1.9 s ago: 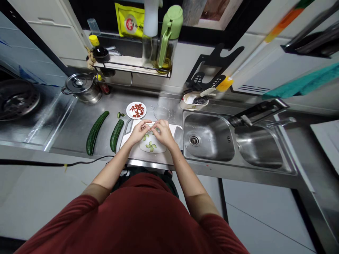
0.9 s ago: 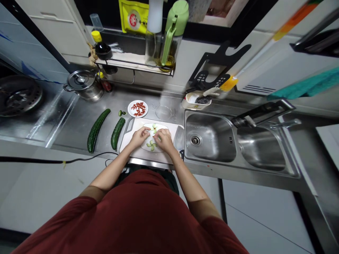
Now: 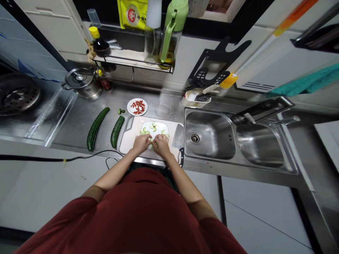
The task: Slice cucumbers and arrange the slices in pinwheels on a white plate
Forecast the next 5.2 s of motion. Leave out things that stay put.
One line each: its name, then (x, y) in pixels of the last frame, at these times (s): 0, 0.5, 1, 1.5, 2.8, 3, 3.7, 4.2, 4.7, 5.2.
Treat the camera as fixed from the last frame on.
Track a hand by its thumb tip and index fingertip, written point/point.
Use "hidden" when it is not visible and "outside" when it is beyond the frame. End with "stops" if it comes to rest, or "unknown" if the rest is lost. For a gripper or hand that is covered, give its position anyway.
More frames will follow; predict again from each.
left hand: (150, 142)/(152, 139) (151, 142)/(152, 139) (151, 142)/(152, 139) (151, 142)/(152, 140) (149, 137)/(150, 136) (148, 131)/(149, 129) (136, 111)/(137, 110) (137, 106)/(136, 107) stops
right hand: (153, 142)/(153, 143) (154, 143)/(153, 143) (153, 143)/(153, 143) (153, 143)/(153, 143) (155, 141)/(155, 141) (156, 141)/(155, 141) (160, 141)/(158, 142) (160, 142)/(159, 142) stops

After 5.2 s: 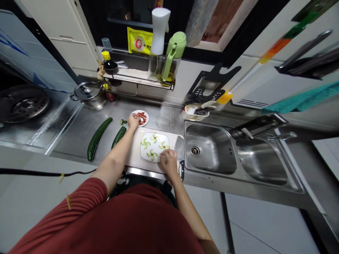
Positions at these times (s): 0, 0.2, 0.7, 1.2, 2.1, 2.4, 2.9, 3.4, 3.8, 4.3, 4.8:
small red chili slice: hidden (140, 119) (145, 123) (150, 136) (149, 140) (148, 141) (146, 143) (145, 143) (145, 143) hidden hidden
left hand: (139, 118)/(139, 117) (139, 118)/(139, 116) (146, 123)/(143, 120) (150, 138)/(150, 133) (148, 142)/(149, 136) (146, 141)/(146, 135) (141, 140)/(140, 136) (143, 142)/(142, 137) stops
right hand: (162, 155)/(161, 156) (162, 155)/(160, 156) (161, 151)/(159, 151) (158, 141)/(156, 141) (151, 142)/(149, 142) (150, 141)/(149, 142) (148, 142)/(147, 143) stops

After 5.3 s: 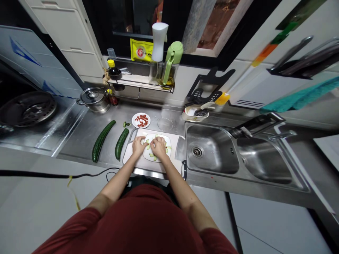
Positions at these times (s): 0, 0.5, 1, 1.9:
left hand: (146, 143)/(145, 138) (143, 147)/(141, 143) (144, 154)/(142, 148) (147, 156)/(144, 152)
right hand: (152, 143)/(152, 144) (171, 151)/(170, 149) (170, 159)/(172, 155) (167, 159)/(170, 156)

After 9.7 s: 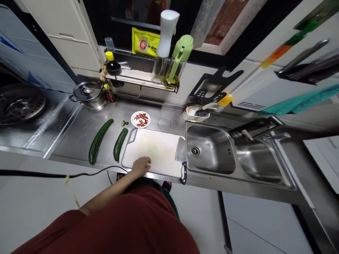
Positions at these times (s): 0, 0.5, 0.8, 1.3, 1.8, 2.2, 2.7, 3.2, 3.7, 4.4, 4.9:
empty white plate: hidden hidden (219, 187) (198, 165) (179, 141) (171, 130) (167, 123) stops
left hand: (149, 166)/(150, 163) (149, 166)/(150, 163) (150, 165)/(150, 163) (176, 164)/(175, 160) (167, 148)/(165, 142) (160, 134)/(158, 132) (156, 127)/(156, 126) (156, 129)/(156, 126) (154, 129)/(155, 128) (155, 128)/(153, 124) (135, 130)/(133, 127)

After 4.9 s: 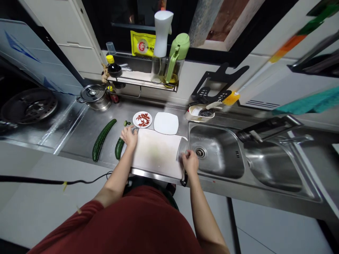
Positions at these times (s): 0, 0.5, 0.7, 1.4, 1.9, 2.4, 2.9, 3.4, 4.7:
shorter cut cucumber: (120, 145) (121, 141) (120, 141) (135, 145) (140, 147) stops
black-handled cleaver: (182, 154) (182, 156) (182, 156) (183, 156) (182, 156) (172, 152) (160, 150) (158, 148) (158, 152)
left hand: (135, 130)/(133, 127) (126, 139)/(123, 133) (125, 139)/(122, 132) (140, 145)/(141, 138) (144, 148)/(148, 143) (144, 148)/(150, 143) (148, 150)/(151, 143) (151, 149)/(153, 144) (151, 150)/(154, 145)
right hand: (183, 153)/(186, 151) (182, 163)/(188, 157) (182, 164)/(188, 157) (184, 165)/(189, 159) (183, 164)/(186, 159) (174, 159)/(175, 159) (164, 159)/(165, 158) (163, 158)/(164, 157) (163, 163)/(163, 162)

